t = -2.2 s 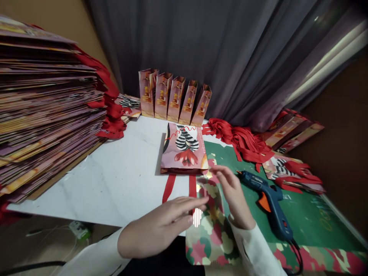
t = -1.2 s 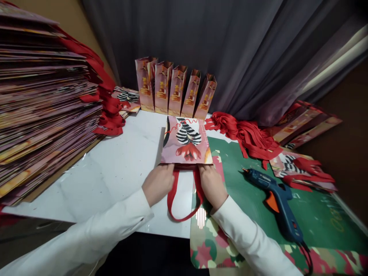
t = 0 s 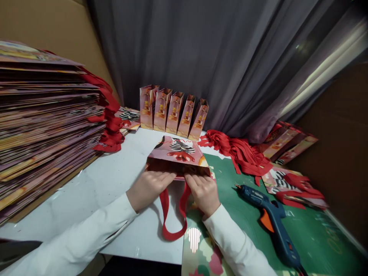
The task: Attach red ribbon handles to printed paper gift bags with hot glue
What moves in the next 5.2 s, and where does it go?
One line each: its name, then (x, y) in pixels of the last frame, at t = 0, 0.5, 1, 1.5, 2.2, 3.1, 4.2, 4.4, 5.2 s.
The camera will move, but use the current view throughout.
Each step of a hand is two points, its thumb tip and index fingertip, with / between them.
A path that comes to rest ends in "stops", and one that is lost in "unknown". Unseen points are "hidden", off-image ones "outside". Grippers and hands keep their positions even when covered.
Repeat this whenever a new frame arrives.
pink printed gift bag with red handle: (180, 157) (178, 156) (180, 155) (179, 154) (180, 157) (179, 159) (188, 157) stops
right hand: (190, 178)/(185, 175) (196, 178)/(190, 175) (196, 177)/(188, 172) (191, 180)/(183, 174) (192, 180)/(188, 176) (192, 182)/(186, 176) (197, 180)/(193, 177) (200, 178)/(195, 173) (195, 180)/(189, 172)

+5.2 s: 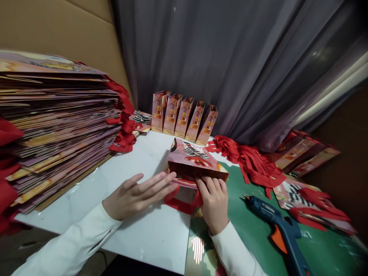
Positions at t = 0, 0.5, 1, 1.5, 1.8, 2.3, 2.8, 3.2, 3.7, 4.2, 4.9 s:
pink printed gift bag with red handle: (195, 161) (193, 161) (187, 163) (187, 166) (185, 165) (184, 165) (184, 164) (182, 165) (176, 166) (175, 169) (176, 172)
left hand: (159, 196)/(171, 188) (145, 185)/(149, 170) (178, 191)/(182, 188) (167, 191)/(175, 191) (159, 189)/(169, 189) (153, 191)/(164, 189) (154, 191)/(167, 188) (153, 188)/(160, 189) (169, 193)/(175, 191) (158, 198)/(171, 196) (168, 204)/(177, 205)
right hand: (202, 186)/(196, 178) (202, 186)/(194, 178) (190, 191)/(185, 184) (195, 192)/(191, 189) (197, 193)/(191, 187) (198, 192)/(193, 186) (201, 191)/(193, 183) (197, 190)/(191, 185) (179, 195)/(179, 194) (185, 198)/(182, 195) (181, 204)/(180, 199)

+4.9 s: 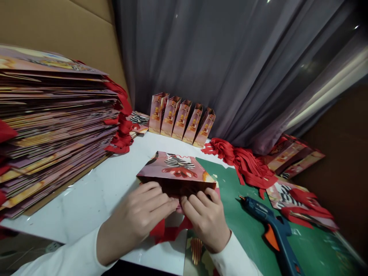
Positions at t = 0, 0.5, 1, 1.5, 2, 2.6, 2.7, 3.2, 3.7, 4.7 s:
pink printed gift bag with red handle: (177, 173) (178, 171) (183, 175) (183, 176) (182, 176) (184, 176) (184, 175) (183, 177) (178, 172) (180, 173)
left hand: (171, 204)/(179, 206) (162, 201)/(169, 203) (164, 203)/(175, 201) (159, 202)/(171, 201) (149, 205)/(164, 205) (165, 204)/(172, 198) (165, 202)/(172, 198) (158, 207)/(166, 202) (156, 195)/(166, 195) (159, 193)/(167, 195)
right hand: (181, 205)/(181, 200) (181, 203)/(179, 199) (197, 200)/(194, 201) (197, 203)/(190, 197) (203, 204)/(195, 203) (197, 205)/(184, 196) (199, 206)/(184, 197) (205, 215)/(190, 207) (248, 216)/(239, 228) (196, 201)/(190, 196)

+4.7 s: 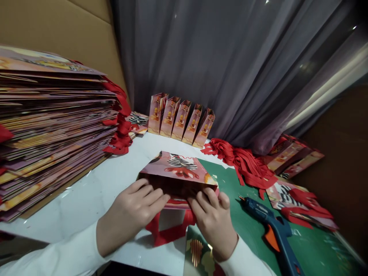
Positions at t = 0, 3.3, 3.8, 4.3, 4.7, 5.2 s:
pink printed gift bag with red handle: (179, 174) hidden hidden (185, 163) stops

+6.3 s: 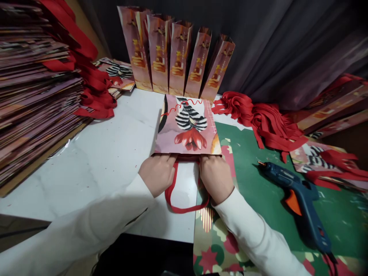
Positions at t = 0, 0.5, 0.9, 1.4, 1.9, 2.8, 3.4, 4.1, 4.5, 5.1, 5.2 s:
pink printed gift bag with red handle: (189, 128) (188, 128) (190, 128) (188, 129) (189, 130) (195, 122) (192, 131) (202, 114) (190, 134) (190, 131) (190, 131)
left hand: (170, 165)/(174, 156) (172, 166)/(181, 154) (173, 165)/(179, 155) (166, 162)/(170, 158) (156, 157)/(165, 160) (175, 147)/(181, 147) (147, 151)/(156, 156) (171, 130)/(179, 126) (178, 110)/(177, 116) (173, 188)/(182, 189) (172, 178)/(187, 170)
right hand: (205, 161)/(204, 164) (198, 161)/(189, 147) (200, 162)/(192, 153) (204, 163)/(199, 158) (212, 164)/(203, 158) (201, 149)/(196, 149) (219, 162)/(214, 161) (191, 153)/(192, 151) (244, 136)/(242, 142) (266, 101)/(264, 104) (290, 87)/(286, 78)

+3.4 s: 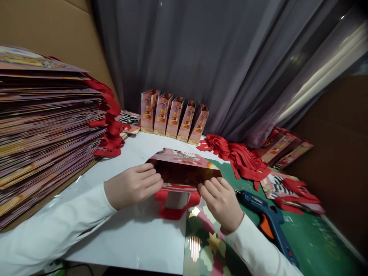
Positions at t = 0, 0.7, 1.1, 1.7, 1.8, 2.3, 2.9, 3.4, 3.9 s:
pink printed gift bag with red handle: (184, 167) (190, 156) (182, 169) (182, 166) (182, 166) (180, 161) (182, 152) (178, 150) (177, 150)
red ribbon strip: hidden hidden hidden hidden (235, 149) (212, 180) (207, 183) (204, 183) (203, 183)
left hand: (158, 181)/(160, 185) (170, 166)/(175, 163) (174, 151)/(173, 155) (168, 215)/(174, 218) (166, 208)/(179, 201) (170, 187)/(174, 184) (180, 173)/(180, 170) (171, 171)/(171, 175) (171, 174)/(172, 175)
right hand: (201, 188)/(199, 188) (183, 182)/(183, 182) (221, 169)/(221, 174) (232, 145)/(232, 146) (237, 141)/(237, 134) (220, 169)/(218, 170) (180, 186)/(184, 194) (174, 177)/(173, 185) (175, 176)/(174, 183)

